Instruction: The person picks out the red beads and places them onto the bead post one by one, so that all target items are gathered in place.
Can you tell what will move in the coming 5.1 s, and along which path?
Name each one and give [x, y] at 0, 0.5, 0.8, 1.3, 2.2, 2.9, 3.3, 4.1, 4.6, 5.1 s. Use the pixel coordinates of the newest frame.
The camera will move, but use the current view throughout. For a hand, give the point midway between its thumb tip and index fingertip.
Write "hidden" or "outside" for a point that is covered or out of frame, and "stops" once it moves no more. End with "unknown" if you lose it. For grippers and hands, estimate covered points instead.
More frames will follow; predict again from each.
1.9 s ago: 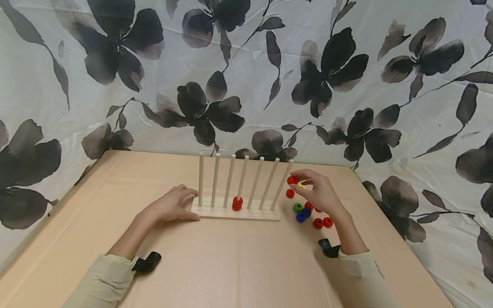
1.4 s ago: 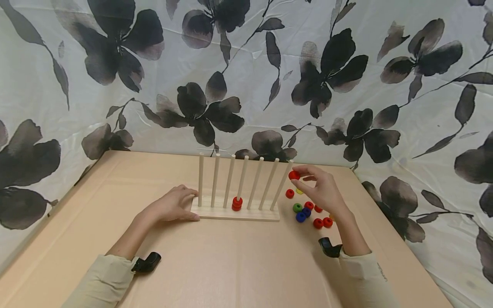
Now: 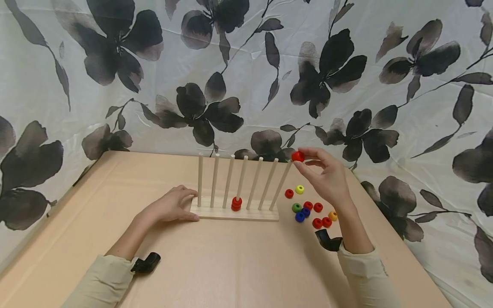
red bead: [298, 157] [290, 154] [283, 154] [269, 154] [251, 156] [237, 197] stops
right hand: [297, 157] [290, 155] [282, 154] [266, 156] [247, 158] [243, 163] [249, 161] [271, 168] [277, 175] [284, 180]

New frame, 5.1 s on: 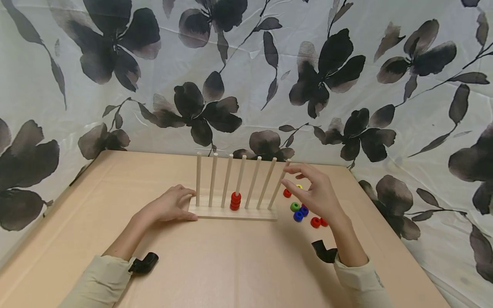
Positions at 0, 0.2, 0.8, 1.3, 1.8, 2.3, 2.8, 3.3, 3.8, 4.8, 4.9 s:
right hand: [283, 178] [286, 179] [295, 183] [301, 185] [302, 188] [305, 195] [307, 202] [309, 205] [307, 205] stops

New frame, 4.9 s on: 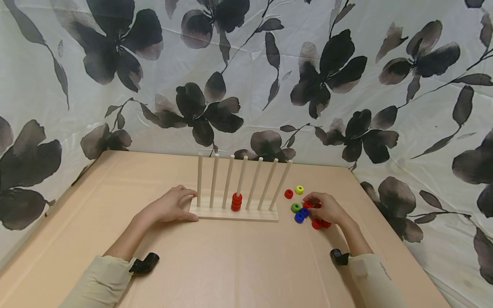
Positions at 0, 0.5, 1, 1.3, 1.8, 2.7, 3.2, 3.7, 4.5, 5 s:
red bead: [307, 205] [309, 202] [308, 195] [308, 193] [307, 188] [305, 177] [305, 176] [309, 172] [307, 163] [301, 159]
right hand: [306, 207] [306, 204] [306, 197] [306, 194] [305, 189] [303, 179] [303, 177] [307, 172] [305, 165] [299, 161]

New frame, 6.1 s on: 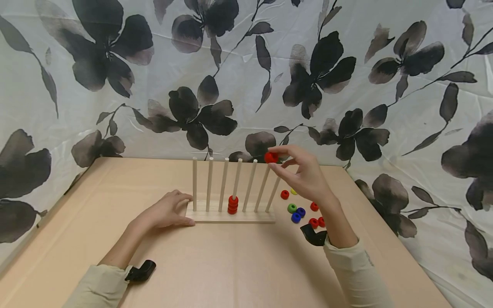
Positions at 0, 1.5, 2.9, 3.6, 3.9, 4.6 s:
red bead: [271, 157] [245, 158] [240, 161] [234, 195] stops
right hand: [269, 160] [241, 161] [239, 165] [243, 166] [253, 171] [272, 187]

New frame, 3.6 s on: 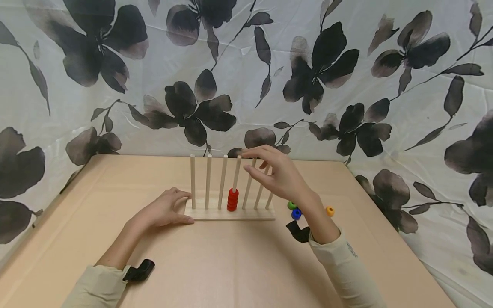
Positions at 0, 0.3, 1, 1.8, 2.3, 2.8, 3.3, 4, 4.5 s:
right hand: [242, 164] [252, 169] [272, 185] [283, 184] [283, 189] [283, 190] stops

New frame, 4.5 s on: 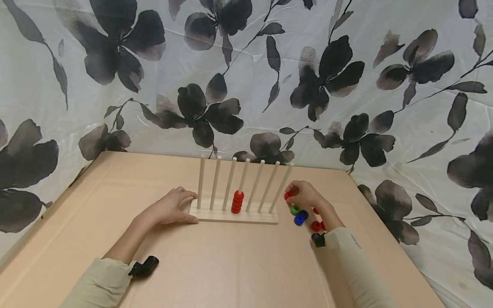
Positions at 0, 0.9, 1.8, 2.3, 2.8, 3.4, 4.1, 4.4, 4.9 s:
red bead: [288, 195] [292, 192] [294, 183] [294, 174] [297, 167] [299, 155] [286, 154] [280, 153] [266, 156]
right hand: [287, 197] [291, 194] [292, 184] [292, 175] [294, 168] [296, 156] [284, 155] [277, 155] [263, 158]

